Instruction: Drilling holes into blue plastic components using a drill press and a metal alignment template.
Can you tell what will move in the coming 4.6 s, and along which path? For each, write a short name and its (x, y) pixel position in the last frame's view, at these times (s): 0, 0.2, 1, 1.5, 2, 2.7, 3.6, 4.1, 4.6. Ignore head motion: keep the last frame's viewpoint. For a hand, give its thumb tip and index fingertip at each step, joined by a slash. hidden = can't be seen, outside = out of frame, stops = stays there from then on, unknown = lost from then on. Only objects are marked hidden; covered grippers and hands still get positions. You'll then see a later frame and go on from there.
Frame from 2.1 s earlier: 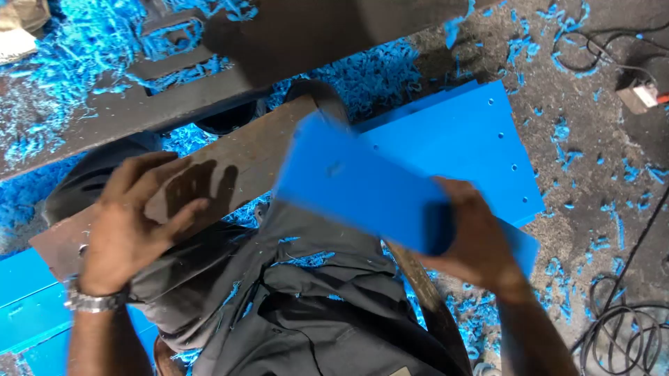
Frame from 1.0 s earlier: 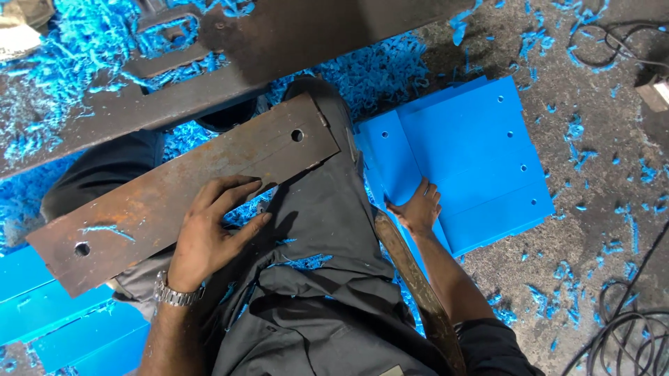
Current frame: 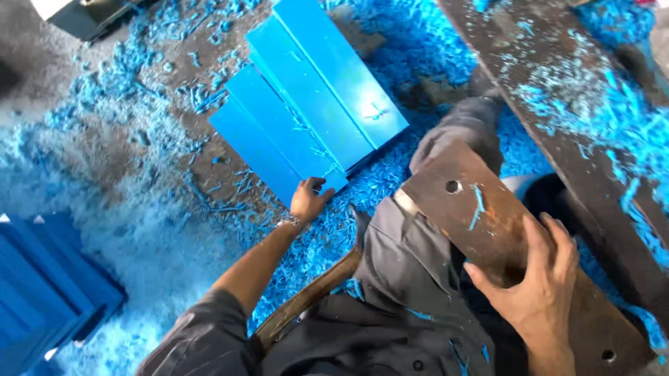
rusty metal template with two holes: (523, 266) (511, 250) (504, 229) (517, 235) (517, 235) (517, 235) (511, 217) (528, 260) (482, 265)
plain blue plastic plate: (287, 125) (277, 118) (268, 115) (267, 129) (317, 175) (456, 297) (467, 284) (467, 284) hidden
left hand: (333, 188)/(322, 178) (332, 183)/(298, 169) (316, 175)/(285, 169) (301, 179)/(306, 185) (302, 199)/(308, 222) (421, 309)/(487, 272) (417, 132)/(411, 109) (419, 152)/(420, 128) (384, 177)/(389, 153)
right hand: (468, 263)/(528, 215) (432, 230)/(482, 181) (421, 206)/(470, 160) (351, 239)/(361, 218) (343, 191)/(343, 198) outside (603, 312)/(618, 315) outside (567, 374)/(588, 375)

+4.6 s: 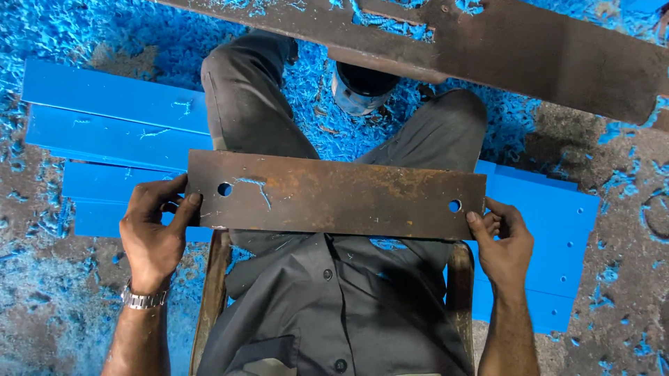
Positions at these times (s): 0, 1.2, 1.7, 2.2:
rusty metal template with two holes: (337, 196) (351, 200) (323, 191) (254, 135)
left hand: (196, 198)/(182, 177) (316, 243)/(319, 189) (319, 234)/(349, 166) (268, 181)/(275, 105)
right hand: (471, 216)/(488, 203) (477, 217)/(481, 223) (457, 201)/(464, 189) (401, 120)/(411, 104)

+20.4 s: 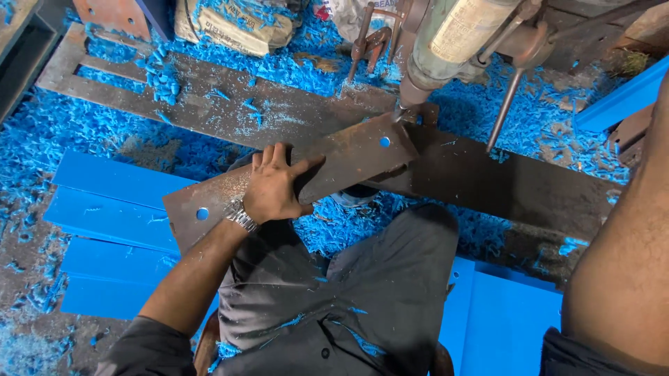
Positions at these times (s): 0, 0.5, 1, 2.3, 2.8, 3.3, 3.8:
rusty metal template with two holes: (295, 178) (301, 152) stops
left hand: (309, 212)/(321, 156) (316, 191)/(326, 133) (362, 164)/(363, 108) (364, 168)/(366, 110) stops

